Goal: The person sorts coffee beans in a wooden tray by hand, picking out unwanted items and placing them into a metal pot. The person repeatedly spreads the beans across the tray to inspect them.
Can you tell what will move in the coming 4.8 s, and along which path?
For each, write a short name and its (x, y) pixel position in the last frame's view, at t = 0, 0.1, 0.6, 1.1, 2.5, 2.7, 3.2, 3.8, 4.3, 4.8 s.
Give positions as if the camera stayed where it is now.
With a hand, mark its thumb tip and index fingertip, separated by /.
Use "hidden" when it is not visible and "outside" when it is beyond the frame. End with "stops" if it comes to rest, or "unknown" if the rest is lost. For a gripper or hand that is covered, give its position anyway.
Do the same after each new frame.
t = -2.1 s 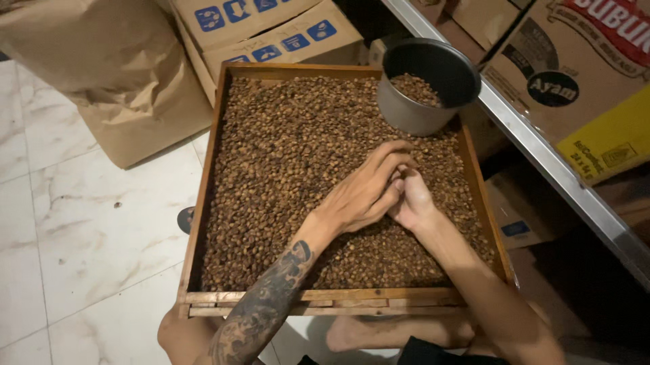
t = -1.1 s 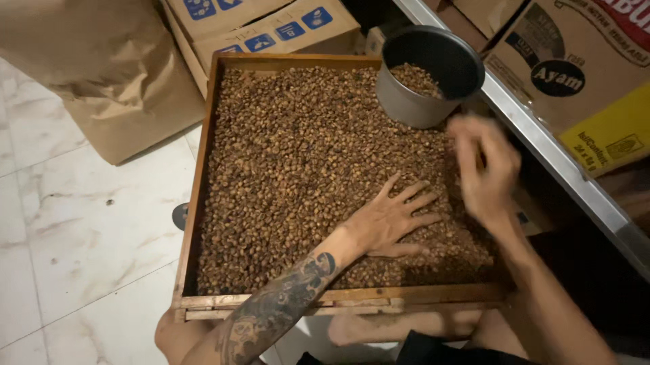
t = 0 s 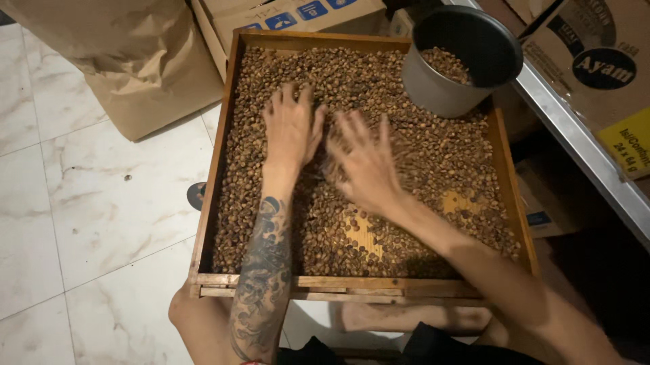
left hand: (323, 110)/(311, 91) (329, 116)/(315, 96) (321, 125)/(315, 121) (327, 121)/(317, 121) (368, 141)/(363, 128) (362, 141)/(359, 134) (371, 131)/(361, 134) (354, 122)/(356, 132) (364, 140)/(363, 138) (369, 129)/(362, 130)
right hand: (337, 183)/(324, 144) (354, 166)/(338, 120) (408, 197)/(413, 165) (369, 176)/(379, 173) (388, 144)/(394, 141) (429, 119)/(418, 121) (400, 136)/(397, 133) (408, 147)/(408, 140) (439, 110)/(420, 119) (403, 141)/(402, 136)

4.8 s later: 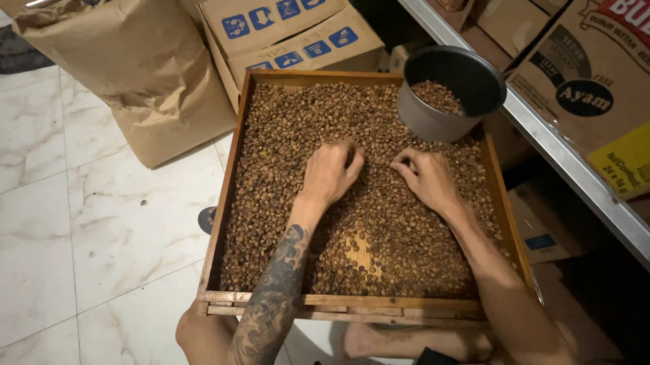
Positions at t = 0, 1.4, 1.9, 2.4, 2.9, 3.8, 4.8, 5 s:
left hand: (364, 157)/(358, 158) (339, 143)/(340, 157) (420, 188)/(418, 175) (347, 142)/(318, 118) (408, 190)/(403, 155) (357, 167)/(344, 165) (335, 150)/(345, 142) (348, 150)/(346, 149)
right hand: (395, 167)/(395, 163) (414, 160)/(404, 164) (422, 143)/(393, 153) (540, 65)/(534, 63) (470, 114)/(451, 118) (375, 151)/(377, 148) (371, 166)/(371, 164) (389, 139)/(388, 138)

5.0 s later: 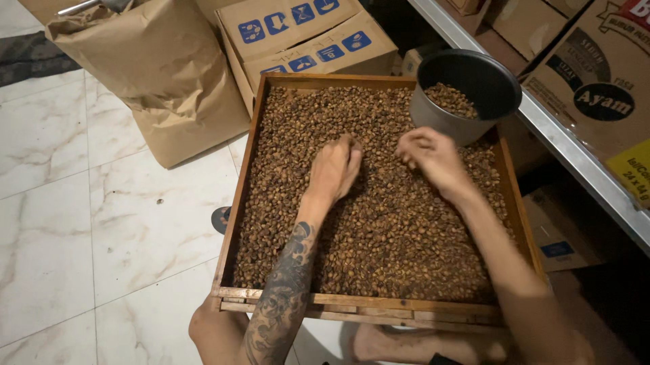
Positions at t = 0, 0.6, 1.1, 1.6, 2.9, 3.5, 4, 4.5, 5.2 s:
roasted coffee beans: (374, 193) (373, 192) (372, 193) (375, 195) (389, 186) (378, 183) (385, 177) (382, 181) (379, 185)
left hand: (359, 151)/(357, 151) (352, 146)/(360, 157) (382, 180)/(379, 172) (369, 150)/(369, 158) (425, 167)/(414, 168) (388, 145)/(387, 134) (356, 169)/(348, 150) (376, 193)/(338, 157) (361, 188)/(357, 177)
right hand: (400, 141)/(399, 140) (392, 181)/(387, 176) (437, 132)/(428, 136) (456, 162)/(457, 156) (406, 144)/(381, 157) (529, 47)/(502, 70) (491, 157)/(487, 141) (436, 198)/(458, 167) (391, 206)/(386, 198)

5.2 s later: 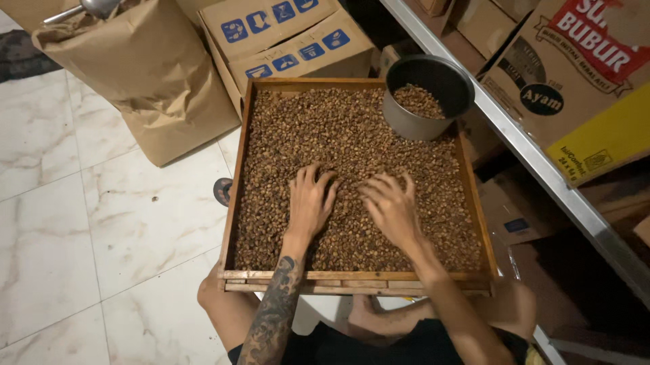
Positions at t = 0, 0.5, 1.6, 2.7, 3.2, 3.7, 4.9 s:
left hand: (338, 184)/(335, 174) (332, 174)/(319, 169) (321, 197)/(332, 198) (335, 191)/(333, 204) (326, 187)/(329, 196) (332, 192)/(327, 202) (313, 207)/(295, 189)
right hand: (364, 198)/(360, 191) (374, 210)/(373, 206) (369, 218)/(366, 213) (363, 218)/(358, 211) (396, 195)/(387, 200) (356, 228)/(354, 221) (503, 108)/(493, 106)

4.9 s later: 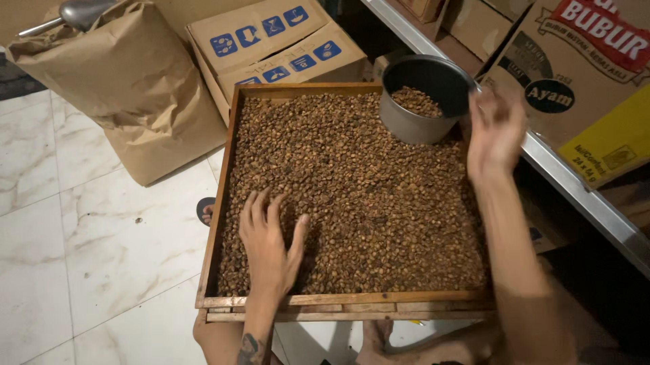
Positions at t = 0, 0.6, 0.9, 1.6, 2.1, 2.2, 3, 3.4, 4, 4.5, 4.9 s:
left hand: (306, 215)/(284, 196) (365, 205)/(329, 165) (454, 226)/(427, 174) (363, 200)/(358, 169) (300, 162)/(288, 142) (300, 158)/(291, 140) (309, 157)/(305, 145) (317, 158)/(316, 151) (318, 161)/(315, 155) (323, 168)/(317, 167) (310, 160)/(324, 149)
right hand: (519, 95)/(507, 94) (458, 124)/(433, 135) (469, 120)/(443, 134) (417, 139)/(412, 159) (337, 206)/(337, 169) (333, 216)/(325, 192) (365, 166)/(362, 153) (374, 163)/(374, 157) (370, 196)/(366, 190) (375, 177)/(378, 164) (359, 162)/(354, 164)

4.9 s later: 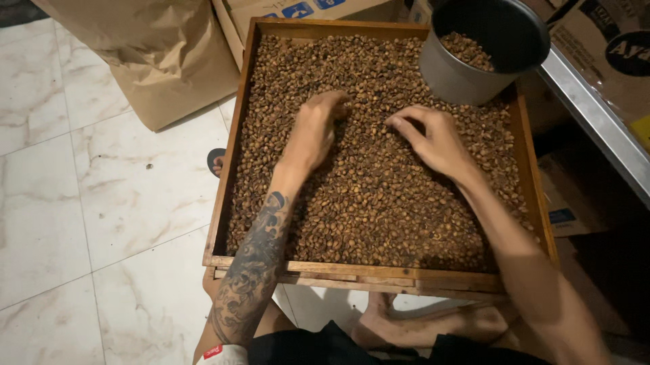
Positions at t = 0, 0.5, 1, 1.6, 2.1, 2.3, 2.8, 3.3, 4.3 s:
left hand: (334, 111)/(352, 99) (370, 136)/(370, 133) (352, 109)/(351, 114) (356, 121)/(351, 108) (328, 97)/(340, 109) (338, 100)/(343, 117) (358, 129)/(354, 127) (353, 119)/(347, 114) (404, 132)/(412, 116)
right hand: (393, 118)/(386, 119) (386, 134)/(386, 131) (413, 96)/(404, 97) (393, 109)/(391, 111) (409, 101)/(401, 108) (386, 128)/(384, 120) (379, 129)/(375, 121) (379, 123)/(381, 122) (428, 92)/(389, 106)

